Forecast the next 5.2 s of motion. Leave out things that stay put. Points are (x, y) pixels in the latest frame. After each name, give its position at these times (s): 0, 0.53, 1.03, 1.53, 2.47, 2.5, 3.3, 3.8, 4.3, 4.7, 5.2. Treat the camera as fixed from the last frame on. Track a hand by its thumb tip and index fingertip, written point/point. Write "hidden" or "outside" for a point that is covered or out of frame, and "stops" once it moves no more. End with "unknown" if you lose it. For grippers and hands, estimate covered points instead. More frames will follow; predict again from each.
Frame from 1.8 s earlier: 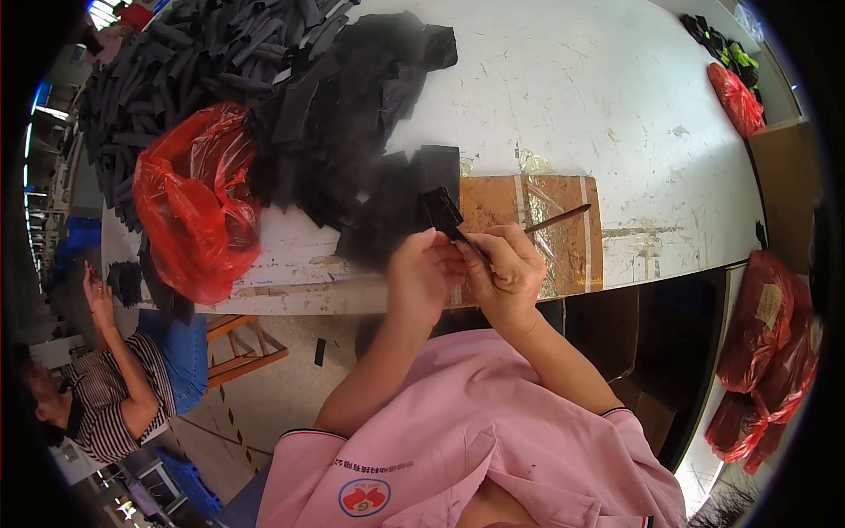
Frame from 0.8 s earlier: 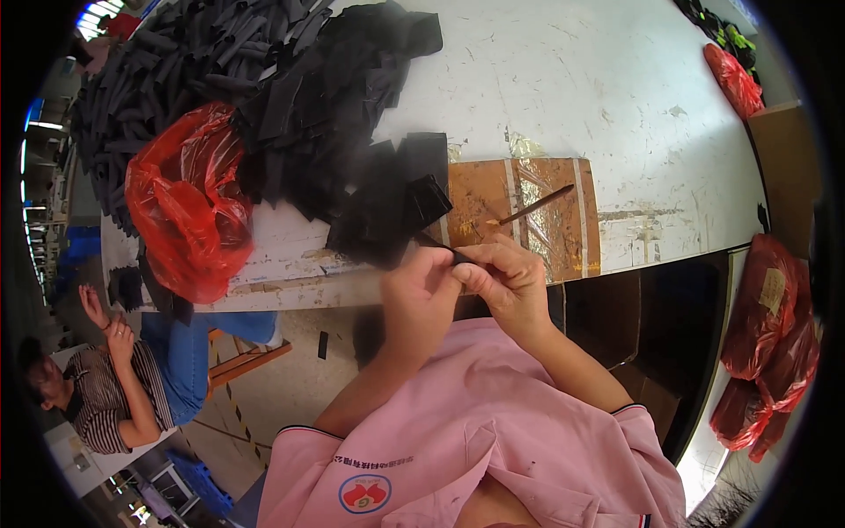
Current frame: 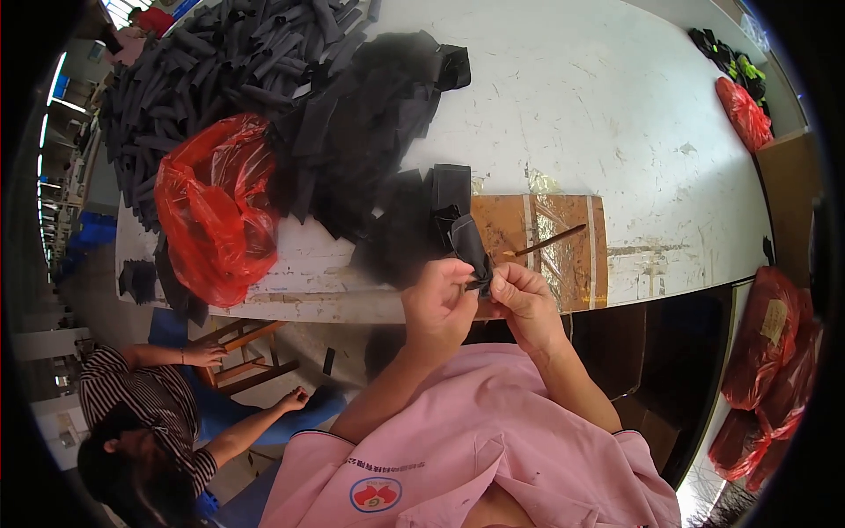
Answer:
dark gray fabric sleeve: (471, 253) (501, 274) (506, 271) (547, 305) (555, 238) (554, 237) (562, 247) (537, 235) (532, 232) (559, 222) (540, 235)
left hand: (465, 283)/(454, 264) (491, 284)/(489, 256) (497, 289)/(466, 251) (527, 299)/(524, 223) (538, 214)/(547, 173) (541, 216)/(547, 172) (552, 237)/(540, 198) (520, 227)/(538, 213) (536, 234)/(532, 223) (594, 245)/(587, 228) (537, 228)/(542, 231)
right hand: (495, 278)/(494, 288) (516, 284)/(522, 288) (514, 284)/(526, 285) (566, 284)/(569, 285) (571, 205)/(566, 227) (567, 205)/(564, 226) (559, 209)/(551, 229) (543, 214)/(540, 237) (538, 259)/(571, 240) (543, 250)/(556, 250) (527, 256)/(537, 246)

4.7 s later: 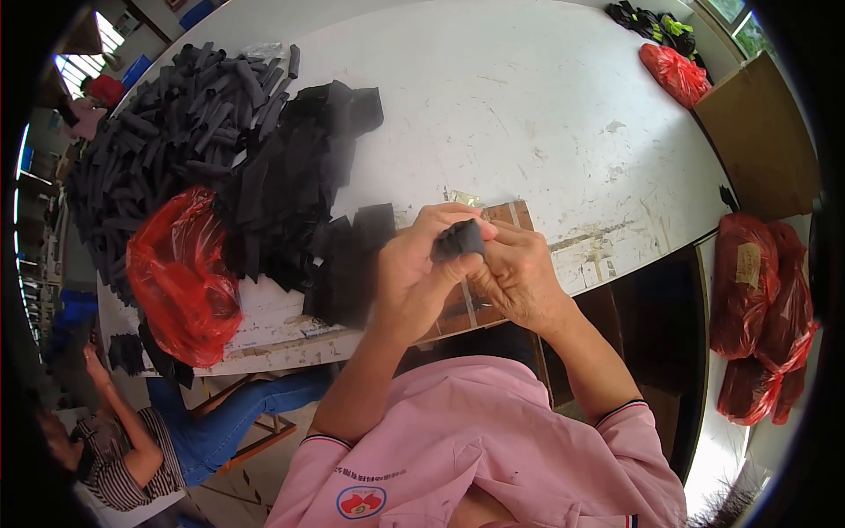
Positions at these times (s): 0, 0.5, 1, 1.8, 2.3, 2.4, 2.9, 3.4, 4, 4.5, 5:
dark gray fabric sleeve: (458, 242) (448, 256) (458, 258) (465, 262) (432, 259) (431, 262) (617, 196) hidden hidden hidden hidden
dark gray fabric sleeve: hidden hidden hidden hidden hidden hidden hidden (356, 235) (433, 299) (445, 303) (449, 299)
left hand: (483, 257)/(483, 240) (435, 252)/(446, 253) (464, 264)/(462, 255) (463, 259)/(469, 245) (392, 250)/(410, 240) (388, 249)/(406, 240) (394, 226)/(368, 218) (348, 223)/(343, 217) (408, 300)/(423, 299) (431, 309)/(433, 307) (436, 314)/(435, 303)
right hand: (453, 269)/(471, 266) (443, 277)/(454, 265) (444, 278)/(459, 276) (447, 277)/(457, 266) (442, 273)/(469, 274) (444, 280)/(471, 278) (595, 223)/(569, 269) (482, 342)/(487, 335) (432, 303)/(440, 298) (461, 312)/(458, 301) (461, 311)/(460, 296)

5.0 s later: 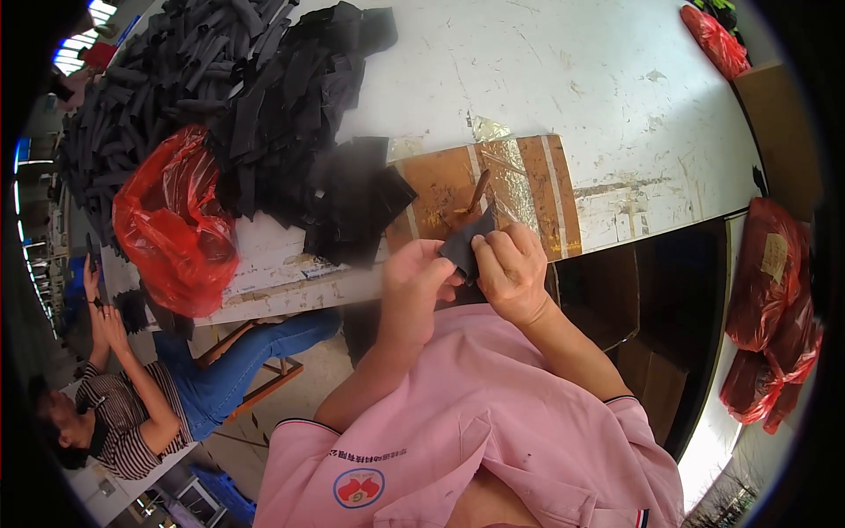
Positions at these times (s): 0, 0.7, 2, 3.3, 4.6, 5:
dark gray fabric sleeve: (467, 244) (445, 226) (451, 224) (467, 237) (470, 191) (480, 194)
left hand: (452, 261)/(452, 248) (448, 246)/(446, 236) (437, 255)/(432, 241) (453, 232)/(433, 217) (432, 172)/(446, 155) (462, 197)/(467, 170)
right hand: (481, 258)/(481, 241) (472, 250)/(470, 242) (459, 251)/(460, 245) (494, 228)/(505, 233) (487, 158)/(488, 186) (486, 158)/(486, 183)

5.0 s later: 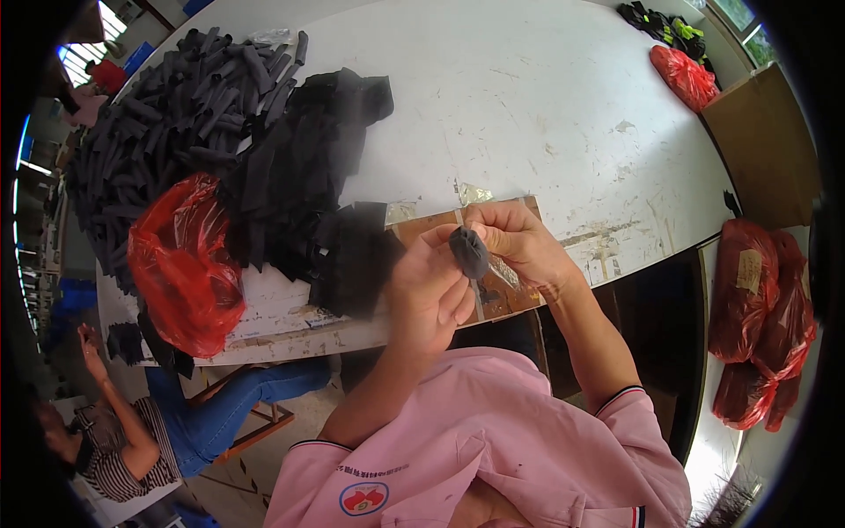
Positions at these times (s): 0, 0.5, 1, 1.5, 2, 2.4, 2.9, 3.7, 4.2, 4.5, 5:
dark gray fabric sleeve: (469, 252) (440, 250) (468, 256) (468, 247) (476, 247) (444, 258) (665, 157) hidden hidden hidden hidden
dark gray fabric sleeve: hidden hidden hidden hidden hidden hidden hidden (351, 262) (390, 274) (378, 273) (405, 275)
left hand: (454, 255)/(457, 233) (412, 246)/(431, 225) (460, 255)/(456, 241) (491, 261)/(492, 250) (490, 247)/(492, 240) (413, 253)/(430, 242) (346, 228)/(342, 222) (321, 269)/(324, 268) (349, 291)/(337, 283) (350, 262)/(345, 254) (386, 271)/(381, 249)
right hand: (473, 223)/(473, 243) (457, 229)/(461, 248) (479, 257)/(484, 229) (465, 274)/(477, 265) (460, 273)/(471, 267) (451, 276)/(476, 273) (670, 184)/(633, 244) (388, 319)/(397, 309) (389, 280)/(399, 278) (387, 287)/(407, 286) (410, 279)/(419, 283)

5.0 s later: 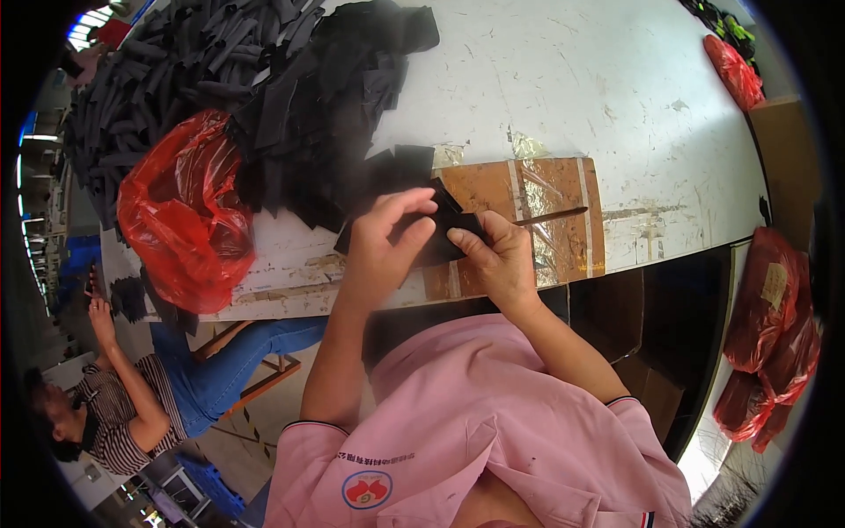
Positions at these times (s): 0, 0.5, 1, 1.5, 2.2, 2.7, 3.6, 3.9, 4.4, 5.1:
dark gray fabric sleeve: (449, 230) (450, 224) (451, 241) (457, 232) (470, 244) (458, 237) (490, 333) (514, 282) (550, 234) (527, 216)
left hand: (430, 224)/(425, 197) (430, 222)/(422, 207) (437, 241)/(434, 240) (442, 249)/(444, 244) (463, 253)/(461, 236) (447, 240)/(436, 234) (466, 354)/(501, 300) (508, 282)/(508, 252) (527, 221)/(553, 175) (501, 204)/(481, 171)
right hand: (453, 234)/(463, 240) (453, 234)/(467, 240) (467, 256)/(469, 245) (456, 275)/(467, 248) (483, 251)/(482, 239) (481, 243)/(481, 232) (499, 288)/(492, 295) (529, 270)/(533, 274) (587, 188)/(576, 219) (536, 200)/(526, 222)

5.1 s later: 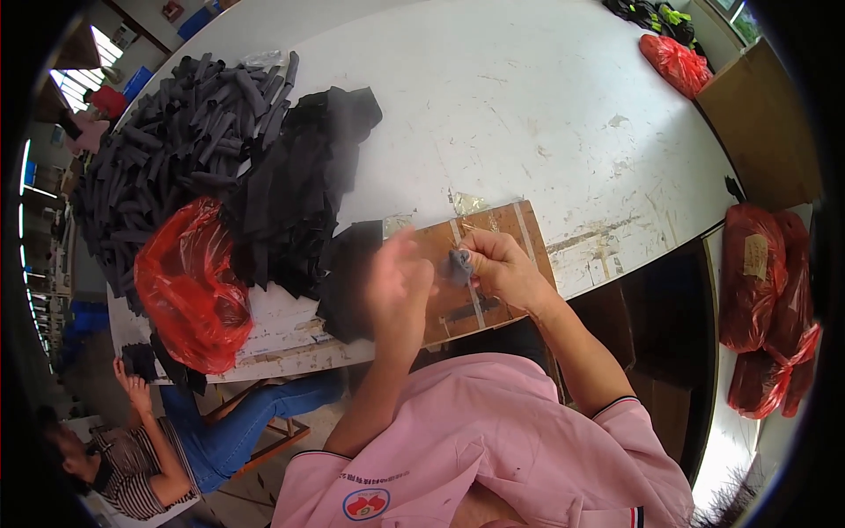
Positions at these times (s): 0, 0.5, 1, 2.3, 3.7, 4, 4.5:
dark gray fabric sleeve: (458, 264) (451, 266) (465, 263) (486, 226) hidden hidden hidden
small stack of black fabric pieces: (349, 277) (349, 277) (349, 277) (349, 277) (369, 261) (368, 239) (347, 235)
left hand: (426, 259)/(410, 234) (449, 275)/(445, 266) (475, 269)/(476, 255) (356, 235)/(355, 228) (374, 315)/(366, 310) (376, 284)/(368, 277) (305, 269)/(301, 281)
right hand: (461, 250)/(460, 270) (462, 281)/(482, 273) (459, 281)/(467, 269) (468, 255)/(500, 252) (403, 329)/(383, 300) (395, 286)/(386, 262) (398, 262)/(387, 239)

